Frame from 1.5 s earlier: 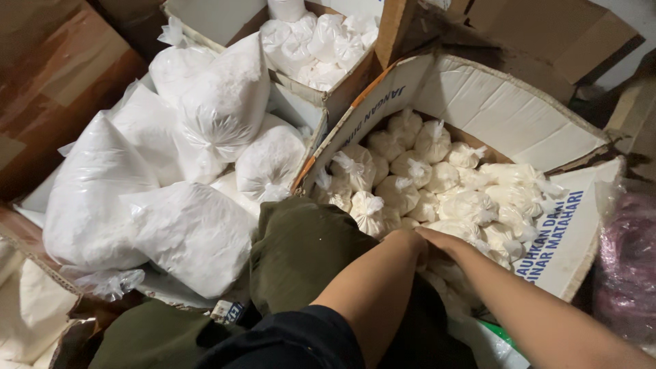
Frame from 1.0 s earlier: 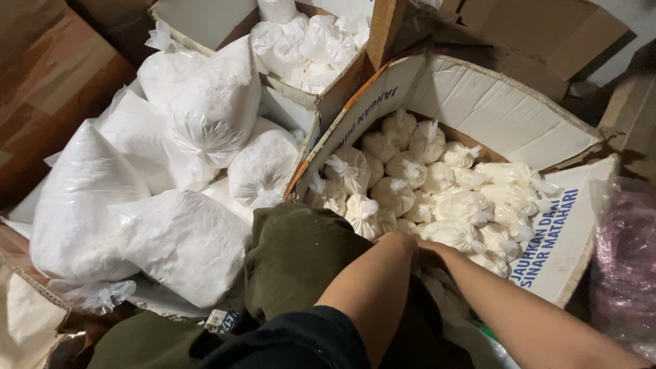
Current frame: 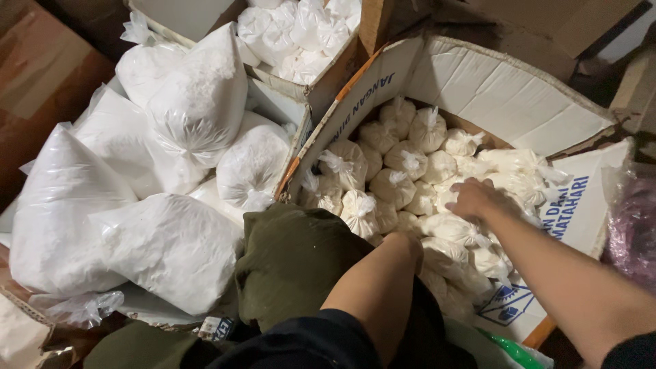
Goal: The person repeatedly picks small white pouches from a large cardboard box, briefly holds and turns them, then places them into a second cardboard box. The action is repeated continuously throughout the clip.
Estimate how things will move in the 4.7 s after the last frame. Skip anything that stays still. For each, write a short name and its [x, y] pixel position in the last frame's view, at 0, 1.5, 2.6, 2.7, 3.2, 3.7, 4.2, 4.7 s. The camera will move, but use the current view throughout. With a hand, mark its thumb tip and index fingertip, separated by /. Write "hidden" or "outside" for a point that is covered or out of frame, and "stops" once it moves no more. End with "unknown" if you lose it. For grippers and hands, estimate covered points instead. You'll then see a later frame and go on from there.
left hand: [410, 270]/[406, 262] [421, 202]/[416, 192] [412, 192]/[388, 173] [407, 190]/[379, 169] [339, 186]/[331, 165] [203, 251]/[209, 221] outside outside
right hand: [446, 208]/[451, 187] [374, 223]/[369, 222] [414, 184]/[405, 184] [408, 185]/[398, 181] [359, 178]/[346, 170] [265, 209]/[262, 193] [105, 313]/[109, 285] outside

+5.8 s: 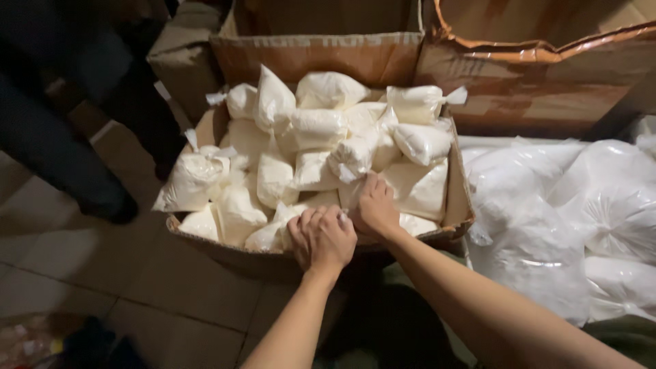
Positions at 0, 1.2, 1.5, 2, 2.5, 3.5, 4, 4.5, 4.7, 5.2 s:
cream-white powder pouch with knotted top: [352, 195] [361, 195] [375, 190] [404, 202] [437, 202] [532, 229] [613, 272] outside outside outside
left hand: [344, 215]/[340, 216] [347, 214]/[342, 215] [372, 189]/[353, 197] [410, 182]/[423, 185] [469, 219]/[455, 183] [597, 218]/[556, 222] outside/[632, 248] outside outside outside
right hand: [346, 208]/[370, 173] [362, 202]/[389, 168] [376, 196]/[400, 172] [439, 198]/[440, 157] [484, 209]/[483, 163] [634, 228]/[605, 215] outside outside outside outside

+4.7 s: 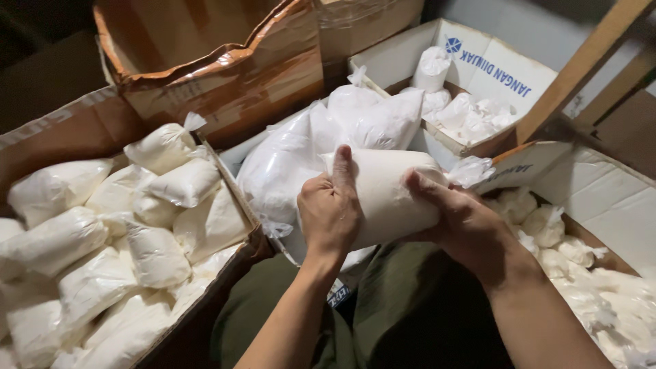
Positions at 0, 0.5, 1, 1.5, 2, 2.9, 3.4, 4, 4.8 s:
cream-white powder pouch with knotted top: [387, 195] [456, 180] [559, 186] [579, 228] [551, 268] [523, 302] hidden hidden hidden
left hand: [345, 149]/[354, 208] [422, 127]/[414, 174] [539, 156]/[509, 166] [556, 202]/[500, 211] [546, 275]/[540, 260] [548, 303]/[534, 285] [542, 304]/[529, 285] [537, 306]/[524, 283] [549, 329]/[539, 308]
right hand: [418, 174]/[391, 173] [488, 160]/[464, 157] [585, 172]/[585, 162] [587, 221]/[584, 210] [567, 267]/[541, 244] [520, 311]/[509, 303] [502, 290]/[495, 293] [495, 297]/[492, 301] [559, 285]/[568, 280]

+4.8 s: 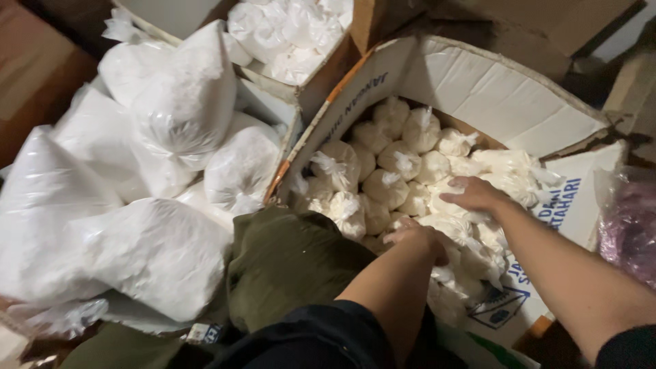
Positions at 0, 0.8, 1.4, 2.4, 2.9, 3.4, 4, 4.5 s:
left hand: [438, 263]/[430, 234] [421, 238]/[407, 216] [418, 240]/[412, 220] [405, 222]/[402, 199] [362, 228]/[350, 207] [129, 311]/[143, 285] outside outside
right hand: [443, 199]/[452, 184] [435, 202]/[445, 186] [441, 216]/[449, 187] [411, 215]/[410, 205] [377, 209]/[371, 196] [214, 247]/[198, 227] outside outside

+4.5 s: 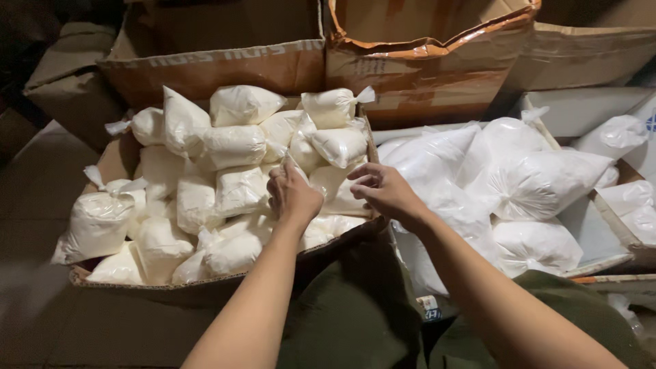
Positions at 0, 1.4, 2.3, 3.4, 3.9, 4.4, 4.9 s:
wide cream-white powder pouch with knotted top: [340, 190] [327, 186] [336, 177] [449, 234] [493, 248] [516, 258] [525, 288]
left hand: [316, 190]/[287, 159] [306, 200]/[273, 167] [350, 172]/[282, 146] [444, 193]/[454, 179] [512, 197]/[478, 204] [565, 287]/[529, 213] [561, 285]/[535, 232]
right hand: [354, 189]/[351, 181] [319, 192]/[363, 155] [352, 166]/[352, 167] [482, 266]/[458, 225] [536, 276]/[515, 243] [593, 266]/[545, 251] [580, 276]/[553, 248]

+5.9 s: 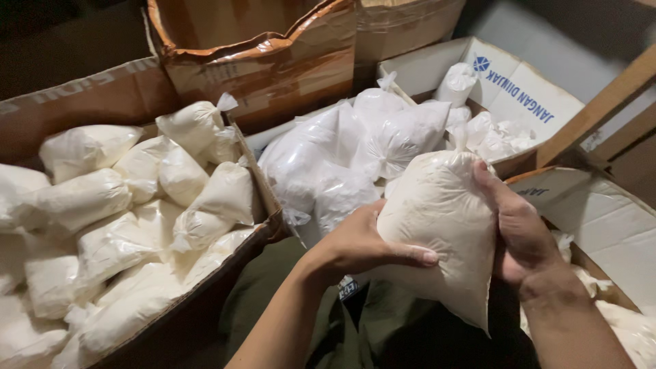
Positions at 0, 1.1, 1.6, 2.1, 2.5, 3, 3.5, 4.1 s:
wide cream-white powder pouch with knotted top: [441, 231] [560, 205] [605, 182] [585, 218] [555, 251] [520, 262] [521, 271] [510, 271]
left hand: [429, 262]/[425, 220] [532, 225]/[519, 184] [555, 206]/[559, 163] [568, 215]/[584, 172] [568, 243]/[592, 215] [532, 259]/[540, 241] [524, 260]/[520, 257] [522, 255]/[519, 249]
right hand: [478, 162]/[449, 168] [590, 184]/[573, 176] [621, 179]/[626, 157] [589, 212]/[604, 192] [583, 245]/[577, 233] [526, 250]/[525, 252] [530, 265]/[521, 257] [515, 255]/[503, 255]

